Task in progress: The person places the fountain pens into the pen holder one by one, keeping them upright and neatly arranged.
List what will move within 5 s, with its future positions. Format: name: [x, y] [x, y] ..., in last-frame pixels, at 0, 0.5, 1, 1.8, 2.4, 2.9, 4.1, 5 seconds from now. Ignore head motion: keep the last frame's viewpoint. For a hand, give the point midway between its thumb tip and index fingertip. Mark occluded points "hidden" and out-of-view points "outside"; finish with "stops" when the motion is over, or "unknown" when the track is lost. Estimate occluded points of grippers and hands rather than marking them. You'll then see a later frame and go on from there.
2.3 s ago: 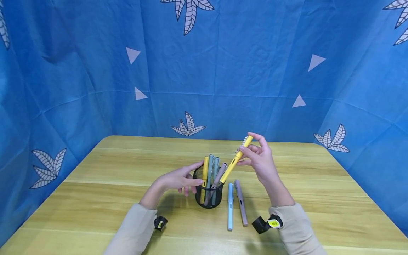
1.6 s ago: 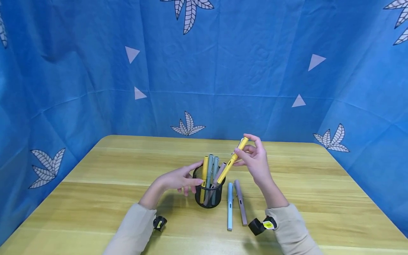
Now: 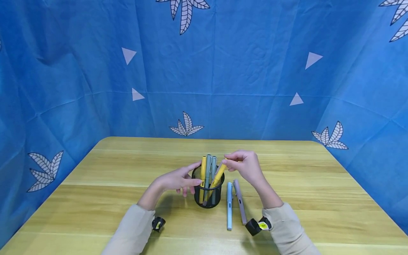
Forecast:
right hand: [224, 159] [222, 164] [224, 161] [231, 163] [234, 171] [238, 180] [236, 186] [236, 187]

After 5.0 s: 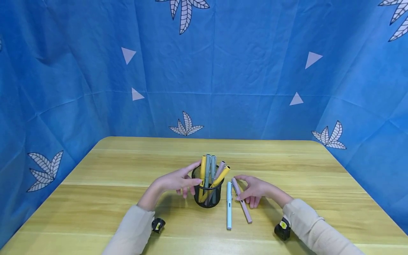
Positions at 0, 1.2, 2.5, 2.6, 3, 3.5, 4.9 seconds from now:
lilac fountain pen: [242, 200] [243, 198] [246, 175] [247, 172] [248, 163] [249, 153] [223, 165]
right hand: [236, 186] [237, 185] [242, 166] [243, 164] [245, 154] [249, 143] [223, 161]

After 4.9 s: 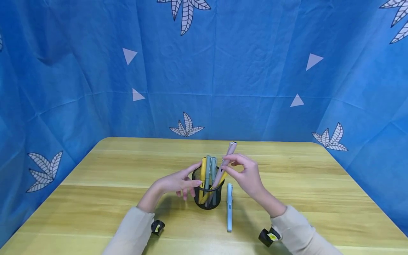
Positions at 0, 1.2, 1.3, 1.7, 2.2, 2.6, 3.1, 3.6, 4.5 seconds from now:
lilac fountain pen: [223, 166] [210, 181] stops
right hand: [224, 163] [215, 176] [216, 175] [220, 168] [225, 166] [229, 166] [231, 170] [231, 178] [230, 185]

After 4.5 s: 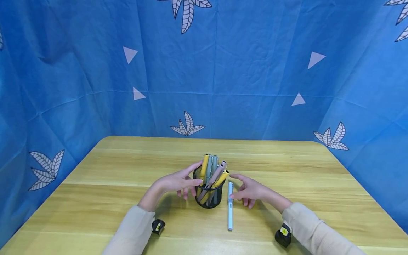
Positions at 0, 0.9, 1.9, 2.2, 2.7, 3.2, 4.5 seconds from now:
light blue fountain pen: [230, 206] [230, 206] [233, 208] [233, 208] [232, 205] [232, 199] [241, 171]
right hand: [231, 184] [229, 187] [231, 193] [232, 192] [233, 189] [231, 180] [243, 150]

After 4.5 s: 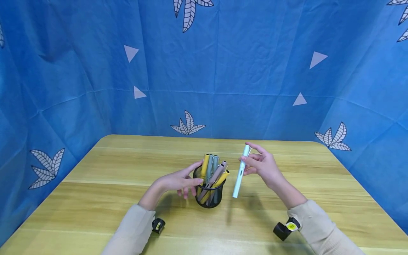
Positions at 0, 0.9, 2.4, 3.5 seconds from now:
light blue fountain pen: [242, 171] [228, 161] [210, 180] [212, 180]
right hand: [244, 149] [237, 143] [217, 159] [221, 157]

